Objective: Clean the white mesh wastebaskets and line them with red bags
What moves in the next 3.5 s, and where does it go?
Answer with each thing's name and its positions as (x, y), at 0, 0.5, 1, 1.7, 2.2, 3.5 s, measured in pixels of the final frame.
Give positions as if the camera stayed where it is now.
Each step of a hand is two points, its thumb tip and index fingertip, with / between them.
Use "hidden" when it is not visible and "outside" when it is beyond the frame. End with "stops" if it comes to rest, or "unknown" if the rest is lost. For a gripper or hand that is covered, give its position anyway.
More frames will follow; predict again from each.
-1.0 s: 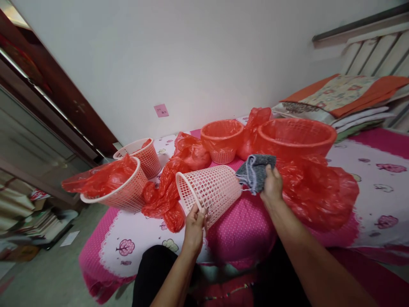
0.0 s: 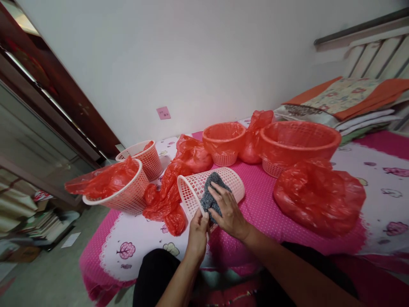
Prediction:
white mesh wastebasket: (210, 194) (210, 194) (214, 186) stops
gray cleaning cloth: (214, 193) (236, 196) (230, 217) (220, 220) (227, 221) (228, 239)
left hand: (210, 211)/(212, 203) (209, 213)/(189, 197) (222, 216)/(215, 210) (207, 206)/(197, 207) (207, 206)/(216, 216) (201, 209)/(206, 214)
right hand: (211, 207)/(207, 187) (241, 178)/(234, 183) (227, 189)/(220, 192) (235, 203)/(229, 199) (231, 199)/(231, 198) (219, 224)/(212, 226)

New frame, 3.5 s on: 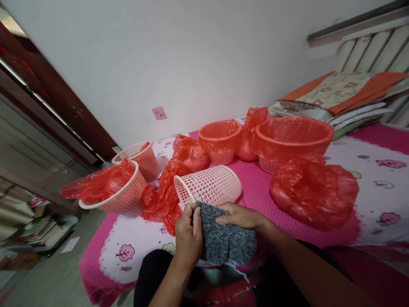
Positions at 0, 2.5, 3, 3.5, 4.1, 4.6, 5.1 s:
white mesh wastebasket: (208, 188) (205, 198) (206, 198) (204, 197) (206, 198) stops
gray cleaning cloth: (224, 236) (230, 190) (229, 190) (228, 194) (221, 194) (211, 192) (214, 187)
right hand: (214, 223)/(209, 224) (225, 186)/(222, 180) (226, 185)/(222, 181) (224, 185)/(220, 176) (218, 193)/(216, 175) (207, 213)/(194, 199) (215, 200)/(199, 190)

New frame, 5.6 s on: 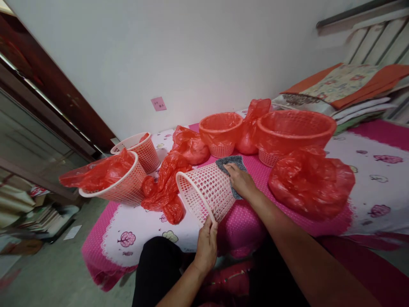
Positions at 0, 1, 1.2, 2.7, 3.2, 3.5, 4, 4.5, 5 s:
white mesh wastebasket: (207, 193) (206, 186) (209, 190) (209, 189) (208, 186) (209, 185) (209, 183) (208, 183) (207, 186)
gray cleaning cloth: (232, 171) (235, 176) (228, 184) (232, 170) (230, 169) (218, 175) (207, 187) (211, 178) (229, 168)
left hand: (218, 220)/(220, 211) (199, 195)/(204, 202) (199, 193)/(205, 199) (193, 185)/(203, 186) (205, 209)/(209, 204) (206, 211)/(210, 207) (203, 204)/(206, 199) stops
right hand: (232, 175)/(221, 166) (236, 175)/(229, 164) (228, 178)/(221, 167) (233, 184)/(225, 168) (230, 178)/(226, 166) (220, 188)/(211, 172) (208, 209)/(194, 190) (216, 197)/(203, 180) (230, 183)/(222, 167)

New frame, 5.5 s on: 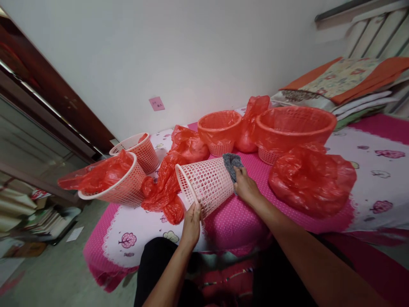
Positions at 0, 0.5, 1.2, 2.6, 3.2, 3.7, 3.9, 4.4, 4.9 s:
gray cleaning cloth: (232, 166) (234, 172) (206, 188) (227, 168) (202, 185) (205, 177) (220, 170) (231, 171) (213, 184)
left hand: (199, 203)/(205, 201) (201, 211)/(202, 203) (199, 205)/(200, 199) (199, 212)/(203, 208) (201, 208)/(204, 207) (200, 208)/(205, 207) (200, 207)/(205, 210) (196, 197)/(198, 199) (193, 192)/(195, 198)
right hand: (237, 182)/(233, 167) (231, 179)/(227, 162) (205, 206)/(194, 190) (227, 177)/(224, 163) (202, 210)/(190, 191) (207, 195)/(197, 180) (219, 183)/(212, 169) (227, 180)/(226, 170) (212, 203)/(202, 190)

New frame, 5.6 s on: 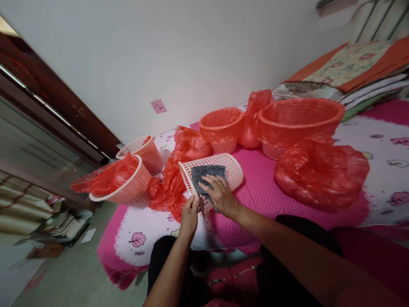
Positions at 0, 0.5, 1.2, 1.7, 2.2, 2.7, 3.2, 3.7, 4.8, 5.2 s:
gray cleaning cloth: (208, 179) (208, 176) (231, 167) (206, 181) (205, 179) (208, 178) (231, 168) (235, 170) (215, 197) (214, 202)
left hand: (200, 195)/(204, 196) (207, 204)/(207, 196) (198, 191)/(205, 196) (203, 193)/(208, 200) (207, 202)/(211, 199) (213, 210)/(215, 202) (213, 216)/(217, 209) (204, 204)/(204, 199) (205, 204)/(206, 199) (205, 205)/(208, 201)
right hand: (209, 192)/(198, 185) (205, 191)/(195, 179) (226, 172)/(227, 162) (211, 197)/(203, 190) (210, 198)/(198, 184) (215, 192)/(202, 181) (229, 172)/(225, 165) (234, 168)/(235, 167) (212, 203)/(211, 201) (211, 210)/(205, 207)

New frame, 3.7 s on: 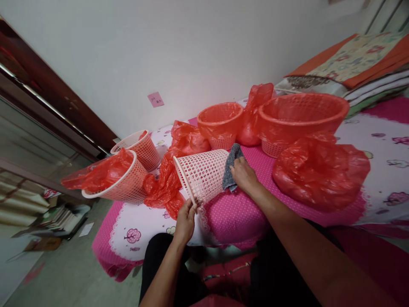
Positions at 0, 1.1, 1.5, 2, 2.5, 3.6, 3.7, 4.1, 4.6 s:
gray cleaning cloth: (232, 167) (211, 195) (210, 200) (220, 205) (242, 192) (257, 183) (254, 178) (252, 170) (253, 170)
left hand: (199, 202)/(200, 197) (200, 202)/(202, 197) (200, 204)/(203, 199) (199, 201)/(200, 196) (202, 197)/(201, 191) (198, 206)/(205, 211) (196, 207)/(202, 212) (190, 209)/(200, 213) (208, 211)/(208, 197)
right hand: (231, 166)/(232, 165) (208, 202)/(207, 199) (207, 208)/(200, 205) (217, 211)/(213, 213) (239, 184)/(239, 187) (257, 171)/(254, 172) (255, 166)/(253, 167) (251, 160)/(254, 162) (251, 161)/(255, 162)

